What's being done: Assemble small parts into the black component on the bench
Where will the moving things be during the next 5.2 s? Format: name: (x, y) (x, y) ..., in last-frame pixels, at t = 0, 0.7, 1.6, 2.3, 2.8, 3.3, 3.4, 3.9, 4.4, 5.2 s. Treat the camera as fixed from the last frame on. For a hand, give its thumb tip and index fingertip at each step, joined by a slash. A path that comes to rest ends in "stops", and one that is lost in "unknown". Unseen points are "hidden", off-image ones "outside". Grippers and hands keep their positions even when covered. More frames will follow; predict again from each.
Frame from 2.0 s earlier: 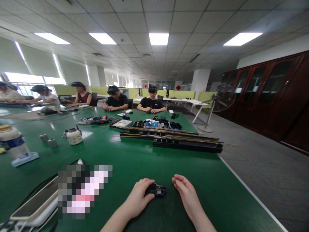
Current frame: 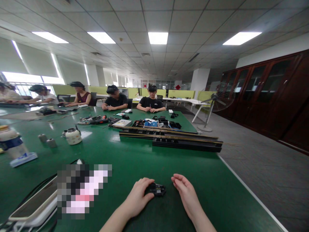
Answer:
right hand: (175, 178)/(174, 176) (175, 178)/(174, 176) (175, 178)/(173, 176) (175, 178)/(174, 176) (174, 178)/(173, 176) (175, 178)/(173, 176) (175, 178)/(173, 176) (175, 179)/(173, 176) (163, 191)/(162, 184) (161, 198)/(159, 193)

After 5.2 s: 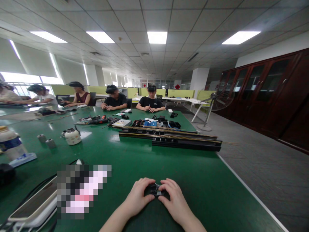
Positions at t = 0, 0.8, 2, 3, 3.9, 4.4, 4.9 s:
small gray wheel part: (159, 191) (164, 182) (170, 177) (173, 174) stops
right hand: (161, 197)/(158, 192) (165, 185)/(165, 181) (173, 177)/(171, 173) (175, 176)/(173, 173) stops

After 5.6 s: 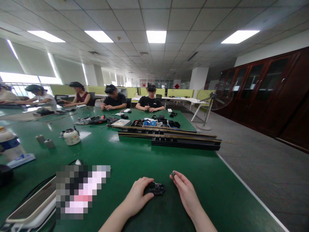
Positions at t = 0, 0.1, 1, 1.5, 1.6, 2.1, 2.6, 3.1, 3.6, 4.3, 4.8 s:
small gray wheel part: (173, 173) (173, 173) (172, 174) (169, 176) (167, 177) (158, 188) stops
right hand: (176, 175)/(173, 172) (176, 174)/(173, 172) (174, 175)/(173, 172) (170, 178)/(170, 173) (169, 179)/(168, 174) (160, 193)/(157, 187) (167, 182)/(166, 175) (177, 174)/(175, 172) stops

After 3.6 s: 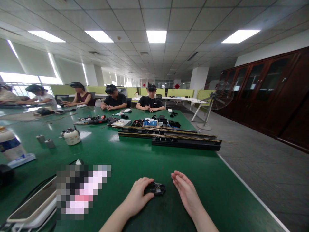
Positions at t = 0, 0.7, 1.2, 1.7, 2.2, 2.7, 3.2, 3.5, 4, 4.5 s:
right hand: (177, 175)/(176, 173) (177, 175)/(175, 172) (177, 175)/(175, 173) (177, 175)/(176, 173) (178, 175)/(176, 173) (179, 174)/(176, 173) (178, 174)/(174, 173) (163, 187)/(162, 181) (161, 197)/(158, 190) (161, 196)/(158, 192)

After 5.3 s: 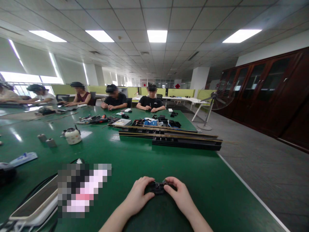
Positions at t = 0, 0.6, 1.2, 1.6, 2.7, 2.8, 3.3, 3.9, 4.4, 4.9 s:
small gray wheel part: (165, 183) (171, 176) (174, 173) (175, 173) (175, 173) (175, 173) (175, 172) (174, 172) (168, 177) (159, 187)
right hand: (165, 186)/(164, 181) (171, 178)/(172, 175) (176, 175)/(175, 171) (177, 175)/(176, 171) (177, 175)/(177, 170) (177, 175)/(176, 170) (177, 175)/(176, 171) (176, 175)/(175, 170) (169, 180)/(169, 175) (161, 192)/(160, 185)

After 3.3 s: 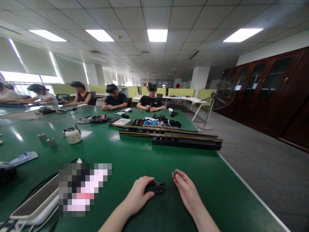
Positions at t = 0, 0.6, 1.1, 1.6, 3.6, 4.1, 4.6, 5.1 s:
small gray wheel part: (175, 172) (174, 172) (168, 177) (159, 187) hidden hidden hidden hidden
right hand: (177, 175)/(176, 171) (176, 175)/(175, 170) (169, 179)/(169, 174) (161, 192)/(160, 185) (171, 181)/(171, 176) stops

